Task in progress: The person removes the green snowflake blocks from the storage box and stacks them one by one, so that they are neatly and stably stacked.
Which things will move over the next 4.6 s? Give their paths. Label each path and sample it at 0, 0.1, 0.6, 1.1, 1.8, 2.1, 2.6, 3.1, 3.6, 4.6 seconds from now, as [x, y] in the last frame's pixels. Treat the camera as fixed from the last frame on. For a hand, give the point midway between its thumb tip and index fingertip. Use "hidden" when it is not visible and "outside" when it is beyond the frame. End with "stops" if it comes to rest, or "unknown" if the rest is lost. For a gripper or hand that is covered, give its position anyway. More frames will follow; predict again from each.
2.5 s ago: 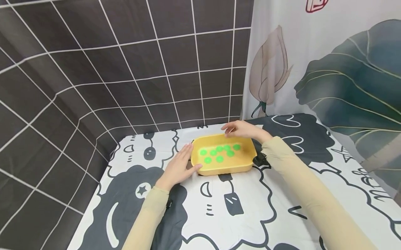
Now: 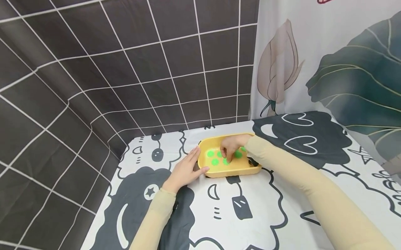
green snowflake block: [226, 162] [226, 162] [223, 156] [225, 145] [246, 130] [268, 131] [295, 140] [300, 144] [301, 149] [301, 150]
right hand: [230, 161] [230, 160] [228, 155] [230, 143] [253, 129] [275, 130] [302, 139] [307, 143] [310, 148] [311, 150]

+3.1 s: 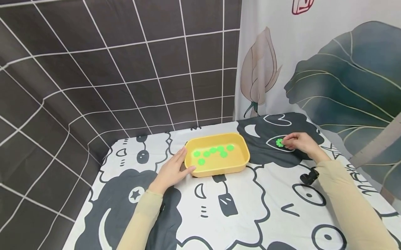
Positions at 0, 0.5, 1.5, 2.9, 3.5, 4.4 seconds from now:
right hand: [286, 141] [289, 146] [289, 147] [259, 132] [238, 127] [208, 134]

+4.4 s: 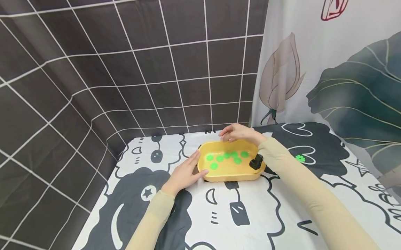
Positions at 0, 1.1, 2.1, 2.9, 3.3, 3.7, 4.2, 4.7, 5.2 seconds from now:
right hand: [224, 139] [211, 154] [213, 159] [217, 162] stops

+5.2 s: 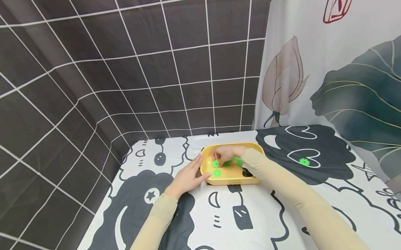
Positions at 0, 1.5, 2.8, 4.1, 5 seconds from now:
green snowflake block: [216, 163] [218, 158] [245, 142] [299, 147] [304, 157]
right hand: [220, 165] [222, 157] [250, 141] [305, 144] [312, 156]

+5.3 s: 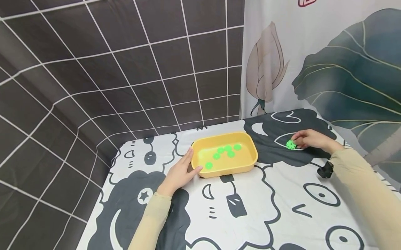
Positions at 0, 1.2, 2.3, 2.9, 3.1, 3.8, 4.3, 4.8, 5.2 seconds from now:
green snowflake block: [291, 147] [291, 148] [280, 143] stops
green snowflake block: [291, 144] [290, 146] [279, 141] stops
right hand: [297, 142] [295, 147] [285, 143] stops

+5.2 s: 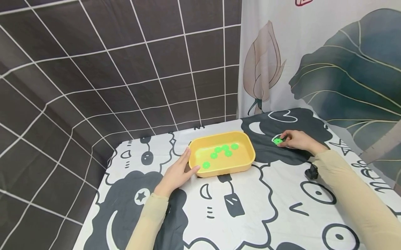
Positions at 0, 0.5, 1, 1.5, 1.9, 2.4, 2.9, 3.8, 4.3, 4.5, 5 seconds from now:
right hand: [283, 142] [283, 140] [264, 128] [241, 122] [227, 127] [217, 139] [208, 150] [203, 165] [204, 170] [205, 169] [212, 165]

